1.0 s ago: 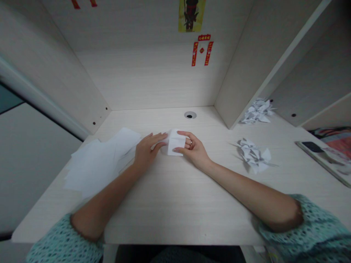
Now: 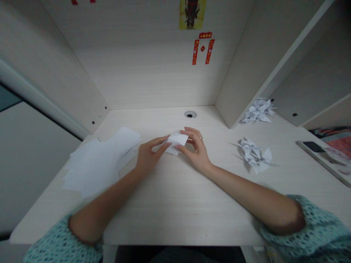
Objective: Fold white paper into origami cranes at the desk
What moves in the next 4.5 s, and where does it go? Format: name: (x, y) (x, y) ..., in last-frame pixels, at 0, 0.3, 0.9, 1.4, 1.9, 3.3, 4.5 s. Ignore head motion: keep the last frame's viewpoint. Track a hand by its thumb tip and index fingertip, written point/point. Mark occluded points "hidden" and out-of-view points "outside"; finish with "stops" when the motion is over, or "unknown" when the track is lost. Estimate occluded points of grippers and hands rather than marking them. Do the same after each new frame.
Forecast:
small folded white paper: (176, 142) (176, 146) (174, 149) (171, 148) (180, 150) (176, 148) (175, 151)
left hand: (170, 145)/(170, 138) (172, 145)/(173, 139) (172, 145)/(173, 142) (168, 141)/(168, 145) (178, 153)/(176, 154) (176, 150)/(170, 158) (175, 152)/(170, 159)
right hand: (176, 148)/(180, 133) (175, 151)/(174, 139) (174, 151)/(174, 146) (173, 152)/(178, 137) (178, 145)/(181, 137) (177, 144)/(178, 148) (177, 145)/(180, 151)

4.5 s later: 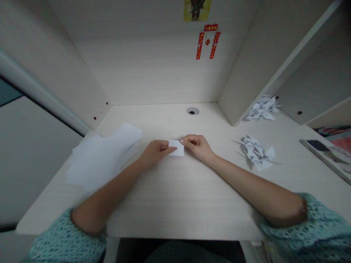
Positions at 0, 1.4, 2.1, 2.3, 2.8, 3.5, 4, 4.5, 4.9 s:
small folded white paper: (177, 148) (183, 137) (182, 138) (181, 136) (182, 137) (179, 135) (176, 138) (179, 143) (180, 147)
left hand: (177, 148)/(172, 155) (181, 139)/(177, 146) (178, 139)/(172, 147) (178, 138)/(172, 146) (178, 139)/(173, 146) (174, 134)/(169, 142) (173, 132)/(171, 138) (179, 137)/(177, 142) (181, 141)/(177, 147)
right hand: (180, 141)/(182, 147) (189, 131)/(189, 139) (192, 128)/(188, 137) (186, 132)/(183, 136) (184, 134)/(186, 140) (185, 134)/(184, 141) (177, 143)/(183, 149) (179, 139)/(178, 137) (180, 139)/(179, 140)

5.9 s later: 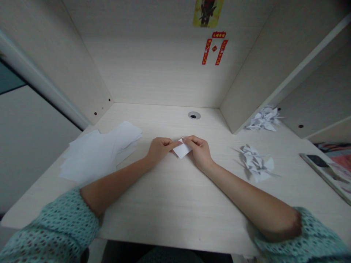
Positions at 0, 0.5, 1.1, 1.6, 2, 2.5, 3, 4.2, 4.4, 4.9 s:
small folded white paper: (182, 148) (182, 146) (179, 144) (179, 143) (175, 141) (173, 138) (174, 136) stops
left hand: (180, 142)/(172, 152) (179, 142)/(177, 148) (179, 142)/(176, 149) (178, 141)/(174, 149) (175, 137)/(171, 146) (173, 135)/(167, 145) (174, 135)/(170, 143) (174, 135)/(174, 141) stops
right hand: (183, 139)/(182, 141) (185, 138)/(184, 139) (182, 139)/(181, 141) (182, 138)/(187, 147) (179, 140)/(180, 142) (180, 140)/(180, 143) (183, 137)/(186, 142) (178, 146)/(179, 134) stops

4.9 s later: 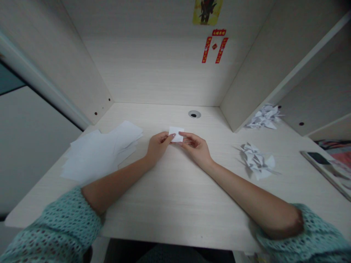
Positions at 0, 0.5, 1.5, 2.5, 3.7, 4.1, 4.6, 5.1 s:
small folded white paper: (176, 134) (180, 137) (180, 133) (181, 133) (183, 131) (180, 133) stops
left hand: (175, 135)/(174, 141) (178, 138)/(177, 144) (176, 137)/(177, 134) (177, 137)/(175, 132) (173, 134)/(173, 129) (178, 139)/(176, 128) (178, 138)/(177, 130) (179, 139)/(178, 132)
right hand: (179, 144)/(179, 135) (182, 140)/(182, 141) (182, 139)/(182, 136) (183, 138)/(184, 136) (187, 135)/(188, 133) (183, 139)/(184, 136) stops

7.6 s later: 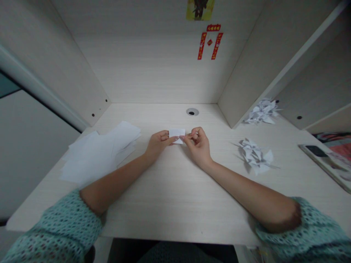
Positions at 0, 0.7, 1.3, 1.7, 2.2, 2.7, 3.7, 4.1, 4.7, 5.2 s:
right hand: (182, 137)/(192, 137) (185, 134)/(196, 134) (179, 138)/(189, 131) (181, 137)/(192, 135) (185, 135)/(193, 135) (183, 136)/(191, 136) (187, 134)/(196, 136) (187, 135)/(191, 133) (180, 139)/(187, 128) (182, 137)/(181, 133)

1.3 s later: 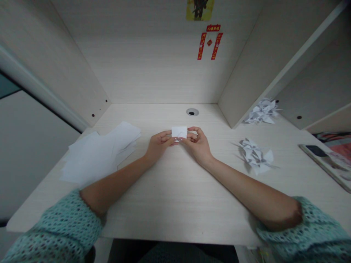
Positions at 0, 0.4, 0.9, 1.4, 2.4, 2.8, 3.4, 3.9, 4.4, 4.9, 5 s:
right hand: (180, 138)/(189, 131) (181, 137)/(192, 135) (185, 135)/(193, 135) (184, 136)/(191, 136) (187, 134)/(197, 136) (188, 135)/(191, 133) (180, 139)/(187, 128) (183, 137)/(181, 133) (185, 135)/(181, 131) (179, 139)/(178, 133) (180, 139)/(179, 133)

